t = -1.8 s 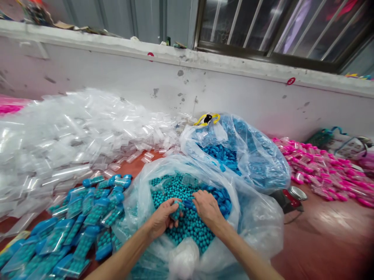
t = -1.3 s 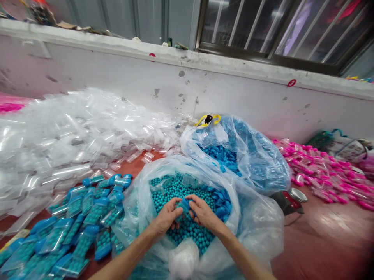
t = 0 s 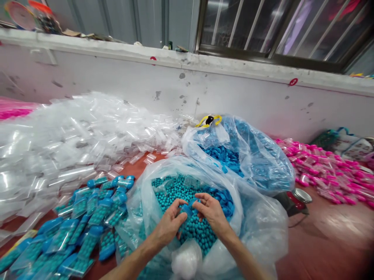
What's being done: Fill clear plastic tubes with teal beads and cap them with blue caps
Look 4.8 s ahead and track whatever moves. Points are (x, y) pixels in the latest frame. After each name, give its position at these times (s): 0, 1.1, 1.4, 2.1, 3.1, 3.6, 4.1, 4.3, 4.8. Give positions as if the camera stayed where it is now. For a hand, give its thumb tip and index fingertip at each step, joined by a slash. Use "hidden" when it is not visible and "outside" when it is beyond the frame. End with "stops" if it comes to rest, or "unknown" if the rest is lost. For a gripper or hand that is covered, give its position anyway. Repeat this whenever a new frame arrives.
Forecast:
clear tube of teal beads: (183, 217) (161, 213) (127, 214) hidden hidden hidden hidden hidden hidden
blue cap: (186, 210) (165, 208) (131, 211) hidden hidden hidden hidden hidden hidden
clear tube of teal beads: hidden hidden hidden (189, 180) (185, 203) (179, 207) (193, 209) (194, 210) (183, 215)
blue cap: hidden hidden hidden hidden hidden hidden (201, 198) (205, 200) (190, 210)
left hand: (190, 212)/(188, 207) (168, 208)/(168, 202) (134, 211)/(134, 205) (150, 198)/(154, 192) (184, 206)/(188, 201) (180, 212)/(181, 212) (198, 210)/(195, 209) (197, 209)/(194, 208) (189, 208)/(184, 211)
right hand: (192, 203)/(192, 197) (196, 227)/(192, 227) (206, 224)/(203, 228) (193, 184)/(193, 183) (190, 207)/(182, 206) (198, 196)/(194, 192) (205, 184)/(197, 192) (208, 187)/(202, 194) (189, 217)/(184, 208)

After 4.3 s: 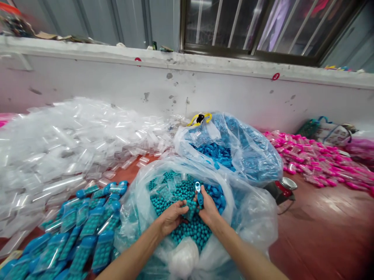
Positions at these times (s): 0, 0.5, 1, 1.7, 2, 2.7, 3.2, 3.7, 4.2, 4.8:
clear tube of teal beads: (189, 209) (178, 216) (174, 216) (176, 218) (177, 217) (177, 220) (177, 221) (139, 213) hidden hidden
blue cap: (200, 198) (185, 210) (184, 206) (180, 209) (180, 208) (180, 213) (177, 210) (144, 205) hidden hidden
left hand: (191, 208)/(190, 207) (184, 207)/(180, 211) (178, 212)/(178, 215) (178, 214)/(181, 207) (180, 212)/(180, 203) (181, 213)/(181, 207) (180, 215)/(181, 205) (143, 208)/(146, 199) (171, 211)/(179, 211) (183, 203)/(184, 208)
right hand: (202, 185)/(197, 192) (184, 216)/(179, 209) (187, 209)/(189, 210) (185, 213)/(177, 213) (185, 210)/(182, 218) (186, 211)/(182, 202) (174, 235)/(175, 205) (178, 230)/(176, 211) (187, 187)/(182, 185) (182, 177)/(180, 186)

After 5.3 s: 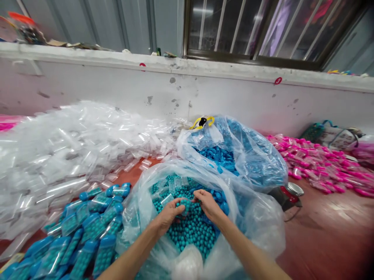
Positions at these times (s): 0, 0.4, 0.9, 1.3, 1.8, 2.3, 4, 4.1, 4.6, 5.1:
clear tube of teal beads: (185, 205) (177, 212) (176, 218) (177, 220) (181, 221) (183, 224) (184, 225) (184, 227) (182, 228) (102, 207)
blue cap: hidden hidden (190, 213) (189, 211) (187, 212) (187, 216) (182, 211) (183, 212) (179, 214) (110, 200)
left hand: (187, 205)/(187, 204) (182, 206)/(182, 206) (183, 211)/(181, 212) (181, 214)/(179, 215) (186, 220)/(185, 216) (186, 224)/(188, 211) (186, 217)/(185, 203) (186, 218)/(186, 205) (184, 214)/(184, 213) (109, 206)/(115, 196)
right hand: (194, 190)/(194, 194) (207, 219)/(205, 217) (196, 205)/(196, 205) (195, 214)/(193, 214) (189, 212)/(182, 205) (191, 214)/(181, 209) (180, 241)/(184, 203) (178, 246)/(184, 203) (178, 238)/(178, 210) (136, 255)/(125, 217)

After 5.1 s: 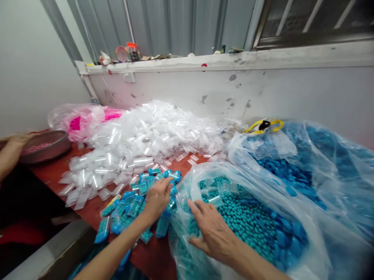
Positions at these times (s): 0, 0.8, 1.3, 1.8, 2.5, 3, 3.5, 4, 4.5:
pile of capped teal bead tubes: (136, 205) (129, 217) (148, 198) (141, 217) (151, 217) (147, 220) (125, 224) (120, 230) (139, 244)
left hand: (173, 185)/(175, 179) (103, 238)/(110, 230) (145, 184)/(144, 174) (140, 204)/(142, 197) (103, 219)/(100, 210) (83, 253)/(85, 245) (146, 256)/(148, 247) unknown
right hand: (192, 237)/(186, 200) (125, 269)/(120, 226) (158, 182)/(163, 174) (146, 203)/(152, 192) (144, 182)/(145, 173) (149, 188)/(151, 180) (127, 228)/(125, 219) (121, 205)/(121, 201) (190, 252)/(184, 235)

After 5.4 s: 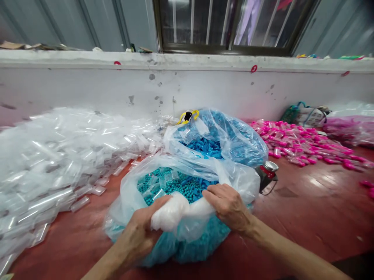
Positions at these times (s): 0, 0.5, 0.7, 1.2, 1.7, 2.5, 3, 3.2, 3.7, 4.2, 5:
plastic bag of teal beads: (178, 208) (177, 213) (176, 210) (172, 202) (184, 213) stops
clear tube of teal beads: hidden hidden hidden hidden hidden (162, 185) (162, 195) (161, 196) (166, 205) (169, 196) (170, 204)
left hand: (169, 222)/(176, 201) (170, 215)/(170, 204) (170, 217)/(170, 207) (161, 215)/(162, 197) (171, 227)/(176, 234) (160, 209)/(165, 204) (160, 200)/(163, 195) (165, 200)/(167, 197) (166, 214)/(168, 205) (174, 205)/(175, 195) (171, 206)/(171, 200)
right hand: (210, 194)/(205, 200) (217, 220)/(206, 200) (215, 196)/(212, 198) (215, 172)/(211, 169) (217, 226)/(215, 228) (169, 186)/(166, 184) (169, 193)/(168, 194) (164, 200)/(164, 201) (183, 192)/(181, 190) (166, 187)/(163, 190) (198, 202)/(196, 202)

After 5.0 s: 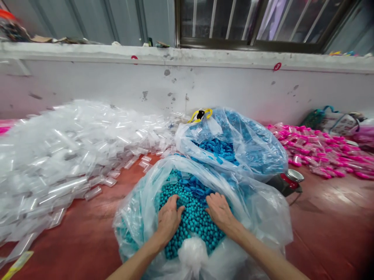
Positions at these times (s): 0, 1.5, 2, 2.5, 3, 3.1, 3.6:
clear tube of teal beads: (179, 204) (178, 209) (181, 211) (180, 215) (184, 217) (184, 218) (183, 224)
blue cap: hidden (187, 204) (185, 204) (184, 208) (183, 206) (184, 207) (181, 211)
left hand: (181, 206)/(180, 200) (185, 206)/(183, 203) (187, 208)/(184, 197) (187, 209)/(184, 203) (188, 210)/(185, 196) (189, 211)/(187, 199) (184, 211)/(185, 209)
right hand: (208, 205)/(206, 205) (193, 205)/(191, 209) (191, 204)/(188, 209) (192, 211)/(187, 209) (182, 232)/(183, 199) (180, 243)/(182, 201) (174, 242)/(177, 206)

